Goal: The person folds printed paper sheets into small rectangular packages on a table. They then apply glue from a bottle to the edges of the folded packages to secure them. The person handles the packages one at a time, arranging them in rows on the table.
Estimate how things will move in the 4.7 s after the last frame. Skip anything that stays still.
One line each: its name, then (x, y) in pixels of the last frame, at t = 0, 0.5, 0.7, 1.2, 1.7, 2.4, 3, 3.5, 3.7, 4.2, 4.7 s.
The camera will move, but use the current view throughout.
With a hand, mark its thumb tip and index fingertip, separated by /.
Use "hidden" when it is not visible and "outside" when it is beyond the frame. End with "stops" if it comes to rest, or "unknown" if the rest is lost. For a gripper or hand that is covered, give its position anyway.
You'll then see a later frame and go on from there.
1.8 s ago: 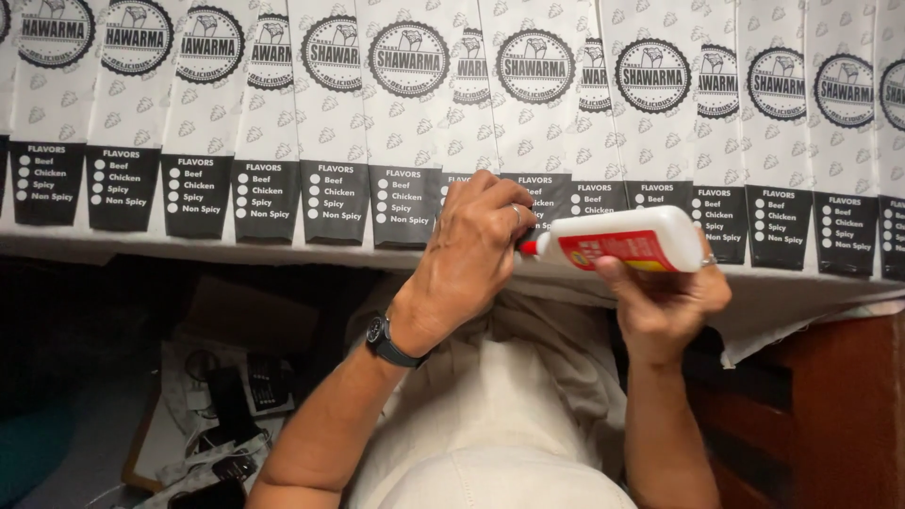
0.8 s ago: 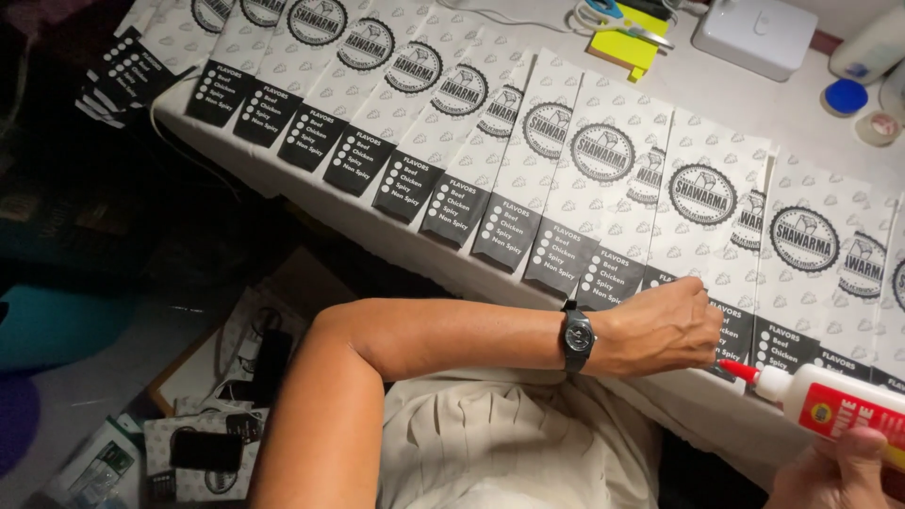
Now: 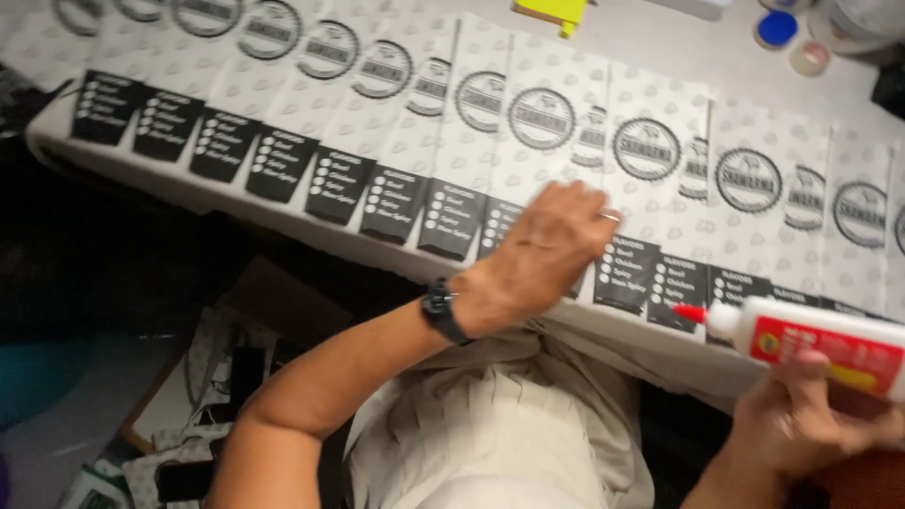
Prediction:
white glue bottle with red label and nozzle: (817, 346) (667, 302) (637, 292) (693, 309) (669, 308) (589, 267) (616, 276) (635, 282) (636, 274) (509, 236) (566, 247)
left hand: (587, 219)/(590, 236) (549, 292)/(565, 266) (538, 297)/(571, 266) (553, 282)/(565, 263) (526, 261)/(565, 259) (491, 276)/(502, 243) (500, 255)/(501, 245) (479, 239)/(502, 239) (460, 221)/(463, 209) (440, 249)/(450, 223) (444, 237)/(450, 223)
right hand: (819, 344)/(881, 368) (652, 310)/(690, 308) (617, 305)/(655, 316) (682, 322)/(722, 314) (658, 319)/(702, 315) (579, 286)/(626, 293) (600, 287)/(638, 283) (630, 296)/(688, 302) (619, 284)/(650, 272) (494, 257)/(523, 245) (562, 269)/(590, 255)

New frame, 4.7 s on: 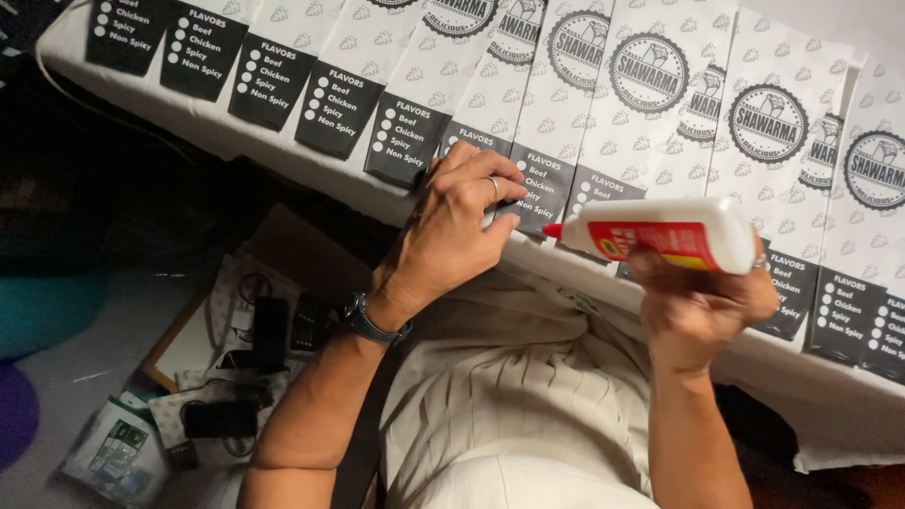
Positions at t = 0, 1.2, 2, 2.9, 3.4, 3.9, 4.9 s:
white glue bottle with red label and nozzle: (655, 235) (539, 191) (566, 199) (530, 186) (556, 179) (461, 142) (545, 171)
left hand: (514, 212)/(524, 197) (476, 217)/(466, 175) (455, 196)/(463, 181) (429, 176)/(459, 171) (407, 162)/(395, 161) (380, 191)/(388, 164) (367, 150)/(395, 160)
right hand: (645, 258)/(685, 246) (525, 214)/(553, 201) (545, 216)/(577, 227) (517, 205)/(547, 196) (548, 208)/(567, 178) (456, 167)/(484, 149) (551, 218)/(588, 173)

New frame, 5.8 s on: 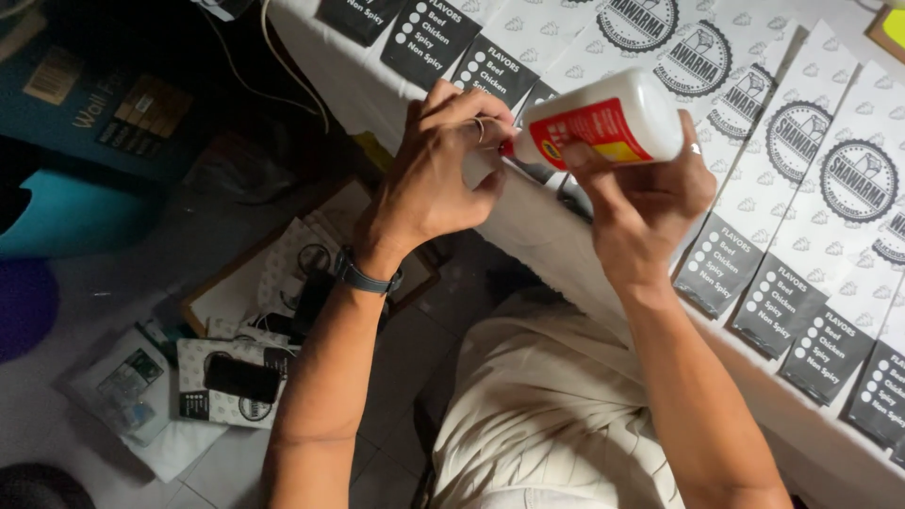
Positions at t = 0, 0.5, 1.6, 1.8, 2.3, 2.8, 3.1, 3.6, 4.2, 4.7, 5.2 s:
white glue bottle with red label and nozzle: (597, 124) (649, 157) (596, 98) (558, 74) (619, 99) (559, 81) (595, 102) (554, 27) (476, 10) (512, 28) (519, 38)
left hand: (502, 169)/(510, 152) (524, 157)/(510, 152) (459, 124)/(471, 111) (455, 131)/(474, 111) (469, 124)/(471, 107) (445, 110)/(475, 106) (440, 106)/(474, 101) (412, 66)/(411, 57) (381, 88)/(407, 60) (405, 73)/(412, 61) (380, 68)/(414, 61)
right hand: (582, 166)/(645, 105) (633, 197)/(729, 183) (580, 133)/(632, 78) (541, 111)/(596, 51) (608, 143)/(692, 113) (544, 119)/(601, 52) (593, 145)/(661, 73) (542, 66)/(599, 2) (456, 47)/outside (502, 70)/outside (516, 80)/(573, 5)

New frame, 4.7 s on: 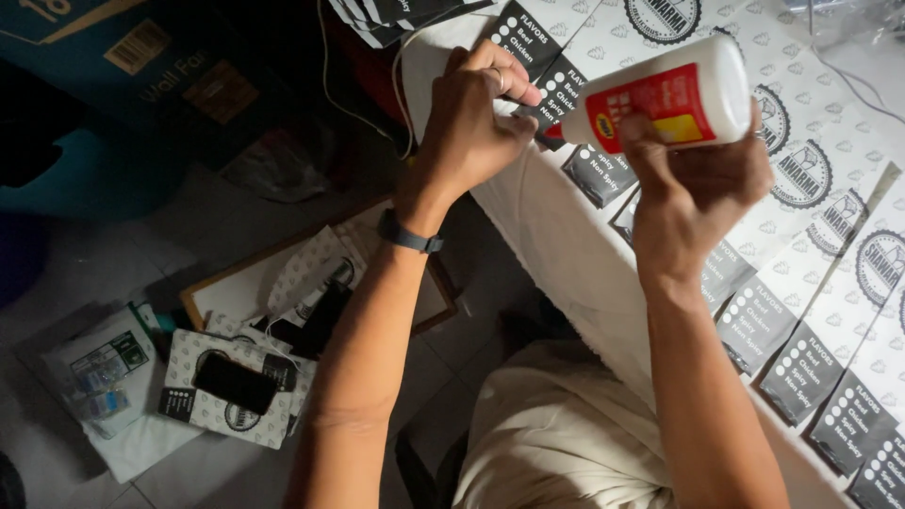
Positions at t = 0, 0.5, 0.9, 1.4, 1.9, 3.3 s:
white glue bottle with red label and nozzle: (656, 102) (653, 111) (666, 54) (571, 15) (631, 39) (621, 33)
left hand: (521, 115)/(533, 107) (499, 107)/(534, 107) (500, 44)/(487, 60) (481, 79)/(491, 62) (492, 74)/(497, 47) (498, 65)/(496, 60)
right hand: (636, 135)/(701, 86) (640, 145)/(715, 94) (637, 78)/(710, 28) (540, 36)/outside (606, 66)/(667, 24) (594, 56)/(660, 19)

